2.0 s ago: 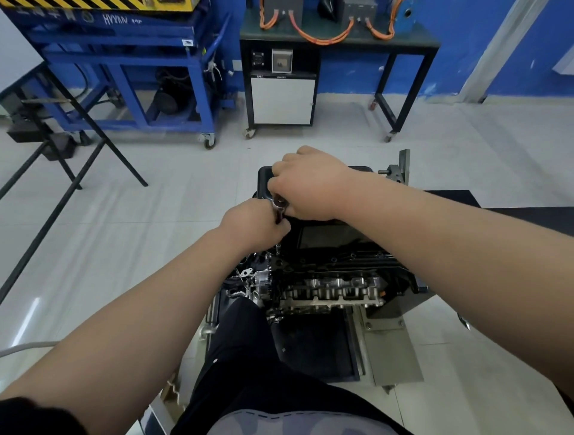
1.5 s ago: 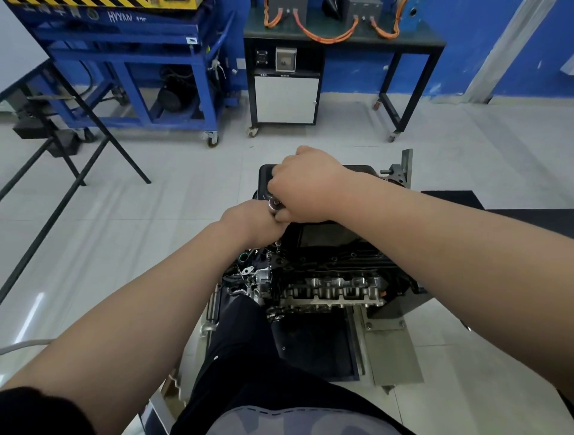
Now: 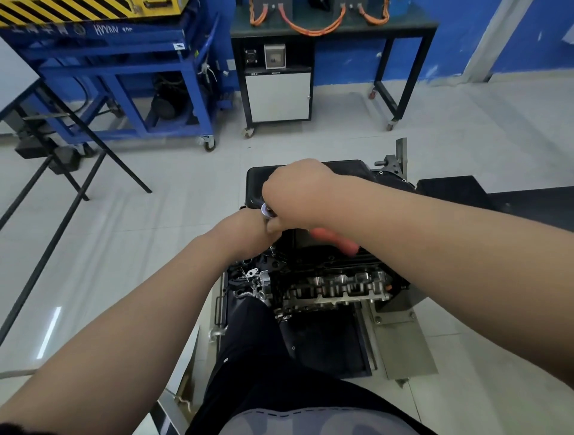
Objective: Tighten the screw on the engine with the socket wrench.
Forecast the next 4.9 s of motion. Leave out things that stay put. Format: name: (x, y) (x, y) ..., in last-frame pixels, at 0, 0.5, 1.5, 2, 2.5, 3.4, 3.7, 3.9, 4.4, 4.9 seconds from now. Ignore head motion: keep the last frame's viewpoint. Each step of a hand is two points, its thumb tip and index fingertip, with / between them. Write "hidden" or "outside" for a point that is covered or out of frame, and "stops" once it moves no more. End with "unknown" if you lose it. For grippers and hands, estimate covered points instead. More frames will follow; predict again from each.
socket wrench with red handle: (268, 213) (267, 215) (271, 213) (267, 211) (278, 245) (285, 244) (270, 210) (273, 209) (273, 213) (271, 219)
left hand: (269, 224)/(260, 237) (273, 219)/(259, 231) (277, 218)/(265, 233) (264, 219)/(257, 234) (265, 220)/(260, 236) (267, 221)/(258, 234) (279, 215)/(260, 230) (274, 215)/(260, 229) (280, 220)/(261, 233) (279, 220)/(261, 235)
right hand: (266, 215)/(284, 208) (271, 208)/(272, 204) (270, 207)/(272, 200) (259, 214)/(282, 207) (258, 212)/(291, 205) (263, 215)/(292, 210) (269, 210)/(278, 202) (268, 212)/(288, 207) (273, 213)/(273, 206) (276, 210)/(265, 205)

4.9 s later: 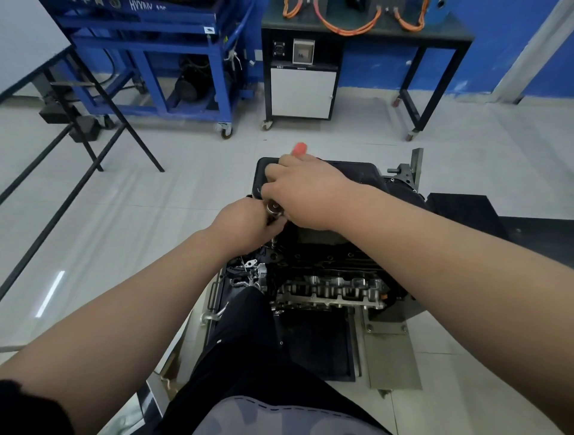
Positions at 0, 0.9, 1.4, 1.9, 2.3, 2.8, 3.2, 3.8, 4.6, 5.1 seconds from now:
socket wrench with red handle: (274, 210) (271, 206) (316, 199) (345, 204) (352, 204) (357, 204) (356, 202) (357, 202) (335, 213) (314, 216)
small metal screws: hidden (268, 264) (278, 267) (287, 269) (289, 269) (289, 267) (288, 270) hidden hidden hidden
left hand: (283, 212)/(263, 224) (280, 254)/(288, 249) (281, 254)/(290, 250) (290, 265)/(303, 259) (293, 259)/(301, 257) (296, 259)/(306, 255) (299, 252)/(303, 253) (294, 255)/(300, 254) (294, 257)/(300, 255) (277, 252)/(287, 253)
right hand: (281, 201)/(270, 195) (270, 204)/(276, 204) (315, 197)/(320, 198) (341, 207)/(343, 208) (348, 206)/(346, 208) (354, 207)/(352, 208) (351, 205)/(350, 207) (351, 205)/(352, 207) (329, 216)/(333, 216) (318, 206)/(301, 205)

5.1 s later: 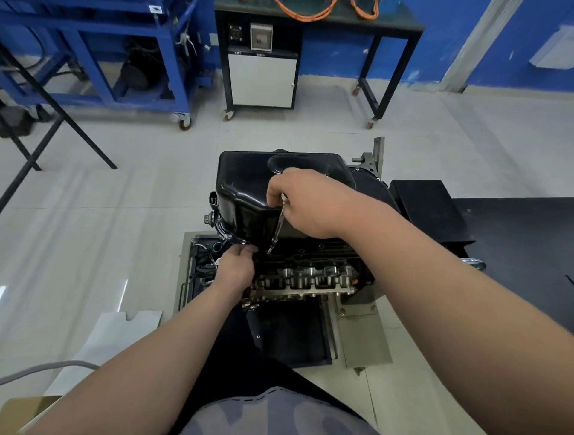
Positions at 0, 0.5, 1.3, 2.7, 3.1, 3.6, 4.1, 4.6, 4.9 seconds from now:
socket wrench with red handle: (283, 212) (276, 222) (259, 215) (280, 204) (281, 200) (277, 203) (279, 201) (273, 199) (274, 204)
left hand: (247, 249)/(258, 250) (242, 249)/(253, 252) (275, 222)/(265, 229) (287, 216)/(274, 216) (284, 210)/(261, 223) (282, 210)/(260, 218) (282, 213)/(260, 225) stops
right hand: (286, 201)/(269, 201) (268, 204)/(263, 198) (271, 195)/(266, 192) (280, 200)/(272, 190) (276, 201)/(296, 200) (275, 197)/(281, 191) (281, 198)/(273, 191) (271, 198)/(270, 192) (271, 207)/(282, 195)

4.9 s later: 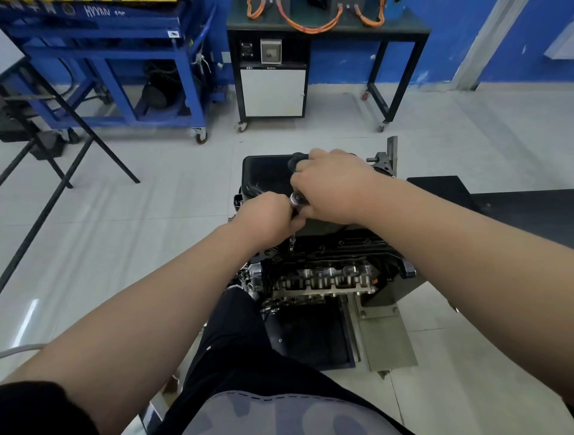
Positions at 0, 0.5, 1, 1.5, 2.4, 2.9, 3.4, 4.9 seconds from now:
socket wrench with red handle: (297, 200) (294, 203) (297, 203) (296, 200) (302, 196) (305, 198) (306, 232) (341, 239)
left hand: (302, 207)/(283, 220) (293, 212)/(281, 222) (301, 211)/(284, 220) (301, 210)/(283, 219) (305, 206)/(285, 221) (298, 206)/(282, 219) (286, 215)/(284, 227) (293, 218)/(289, 227)
right hand: (296, 203)/(304, 192) (291, 206)/(291, 191) (298, 196)/(292, 189) (293, 201)/(294, 189) (300, 197)/(309, 188) (296, 199)/(321, 195) (285, 202)/(322, 203) (291, 209)/(290, 192)

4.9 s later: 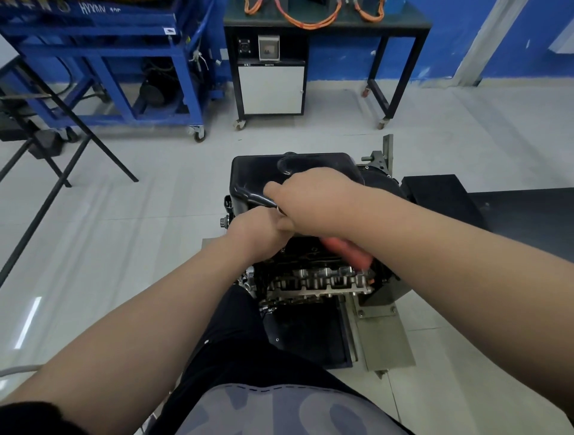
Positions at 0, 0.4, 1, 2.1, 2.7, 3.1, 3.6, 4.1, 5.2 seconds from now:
socket wrench with red handle: (330, 242) (311, 248) (288, 211) (306, 243) (293, 215) (306, 245) (285, 215) (288, 214) (303, 248)
right hand: (277, 211)/(277, 194) (274, 206)/(296, 212) (284, 209)/(282, 201) (276, 216)/(312, 212) (291, 212)/(299, 205) (278, 214)/(306, 212) (282, 212)/(288, 204) (290, 211)/(285, 201) (275, 219)/(300, 216)

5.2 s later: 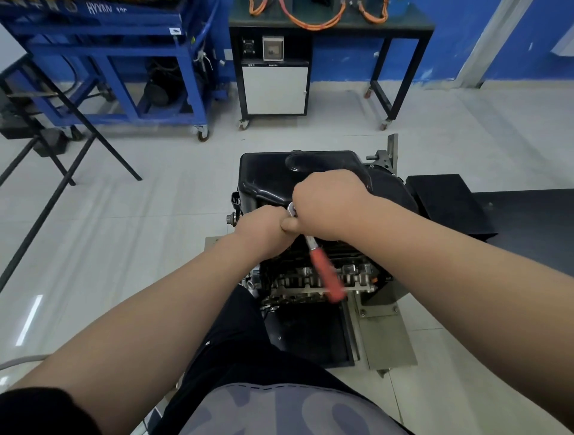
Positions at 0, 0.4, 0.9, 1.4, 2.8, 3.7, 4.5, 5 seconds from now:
socket wrench with red handle: (311, 243) (295, 245) (314, 247) (295, 210) (389, 181) (384, 184) (374, 199) (365, 206)
left hand: (281, 222)/(281, 233) (285, 224)/(282, 234) (283, 224)/(282, 232) (291, 218)/(286, 231) (326, 246)/(333, 243) (317, 244)/(321, 244) (318, 250)/(322, 245) (323, 242)/(324, 240)
right hand: (284, 214)/(309, 211) (277, 215)/(318, 212) (287, 213)/(317, 214) (291, 210)/(315, 208) (380, 186)/(376, 188) (374, 189)/(371, 189) (367, 205)/(360, 202) (358, 211)/(351, 208)

